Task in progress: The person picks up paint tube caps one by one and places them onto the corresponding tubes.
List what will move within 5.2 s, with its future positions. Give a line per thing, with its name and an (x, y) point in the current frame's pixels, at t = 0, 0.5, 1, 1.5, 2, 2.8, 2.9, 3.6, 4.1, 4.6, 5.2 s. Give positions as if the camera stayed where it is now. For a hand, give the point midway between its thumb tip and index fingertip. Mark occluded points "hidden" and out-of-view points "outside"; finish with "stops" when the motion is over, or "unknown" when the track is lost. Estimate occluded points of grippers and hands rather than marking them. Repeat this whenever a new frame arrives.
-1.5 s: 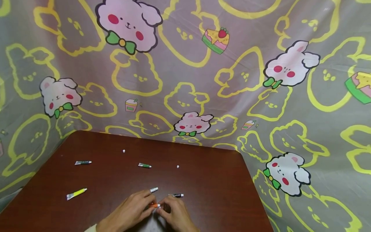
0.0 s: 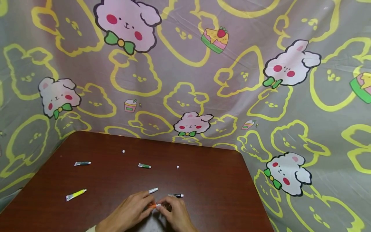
orange paint tube: (153, 206) (154, 205) (154, 206) (155, 205) (156, 206) (154, 206) (154, 206) (155, 206) (155, 205) (153, 206) (142, 199)
small white tube cap: (159, 206) (159, 205) (158, 205) (160, 204) hidden hidden hidden hidden (160, 204) (158, 205) (148, 198)
left hand: (154, 208) (156, 207) (157, 207) (157, 208) (158, 209) (157, 209) (157, 209) (158, 209) (157, 208) (155, 208) (142, 202)
right hand: (156, 207) (159, 206) (158, 205) (159, 206) (161, 204) (159, 206) (159, 206) (160, 205) (159, 207) (157, 206) (162, 198)

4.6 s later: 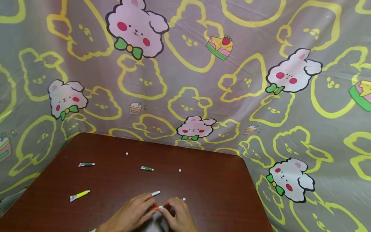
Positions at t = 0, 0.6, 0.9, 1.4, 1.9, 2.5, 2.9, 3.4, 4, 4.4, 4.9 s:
orange paint tube: (155, 208) (144, 202) (141, 202) (133, 202) (128, 202) (124, 203) (121, 204) stops
small white tube cap: (161, 208) (150, 200) (145, 200) (138, 200) (133, 201) (129, 201) stops
left hand: (158, 210) (145, 204) (141, 204) (133, 202) (128, 204) (124, 205) (119, 205) (98, 198) (87, 195) (85, 200) (84, 200)
right hand: (160, 209) (165, 200) (169, 192) (173, 184) (175, 178) (178, 173) (179, 170) stops

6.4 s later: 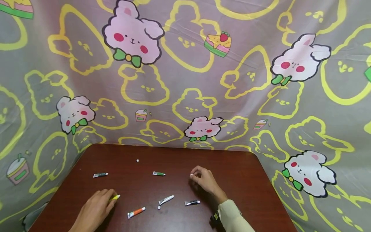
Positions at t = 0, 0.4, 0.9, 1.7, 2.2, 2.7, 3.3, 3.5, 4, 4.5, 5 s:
yellow paint tube: (115, 198) (118, 196) (126, 194) (139, 193) (144, 194) (148, 195) (153, 197) (154, 198) (158, 201) (160, 203) (162, 205)
small white tube cap: (191, 175) (191, 173) (188, 178) (186, 183) (184, 186) (181, 190) (178, 194) (177, 196) (175, 200) (173, 202) (171, 203)
left hand: (115, 200) (117, 198) (126, 196) (138, 195) (143, 196) (147, 197) (152, 199) (154, 200) (158, 203) (160, 205) (162, 206)
right hand: (191, 177) (190, 175) (187, 180) (185, 185) (183, 188) (180, 192) (177, 197) (175, 199) (174, 203) (172, 205) unknown

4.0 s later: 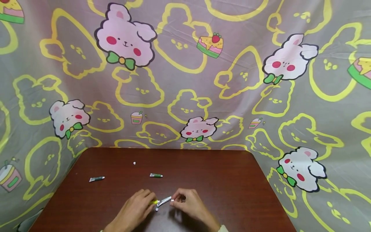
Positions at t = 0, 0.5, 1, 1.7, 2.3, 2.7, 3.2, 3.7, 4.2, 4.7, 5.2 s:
yellow paint tube: (155, 202) (157, 204) (159, 206) (160, 207) stops
small white tube cap: (172, 200) (170, 203) (168, 204) stops
left hand: (156, 204) (157, 206) (160, 207) (161, 209) stops

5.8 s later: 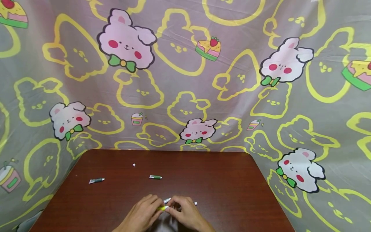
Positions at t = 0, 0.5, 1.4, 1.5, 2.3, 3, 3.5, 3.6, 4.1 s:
yellow paint tube: (162, 208) (162, 208) (153, 200) (151, 199) (137, 198) (131, 197) stops
small white tube cap: (167, 207) (167, 207) (157, 199) (155, 197) (141, 196) (134, 196) stops
left hand: (163, 211) (163, 211) (153, 202) (151, 201) (137, 200) (130, 201) stops
right hand: (166, 210) (166, 210) (168, 212) (168, 212) (169, 215) (164, 218) (162, 217) (161, 217) (157, 215)

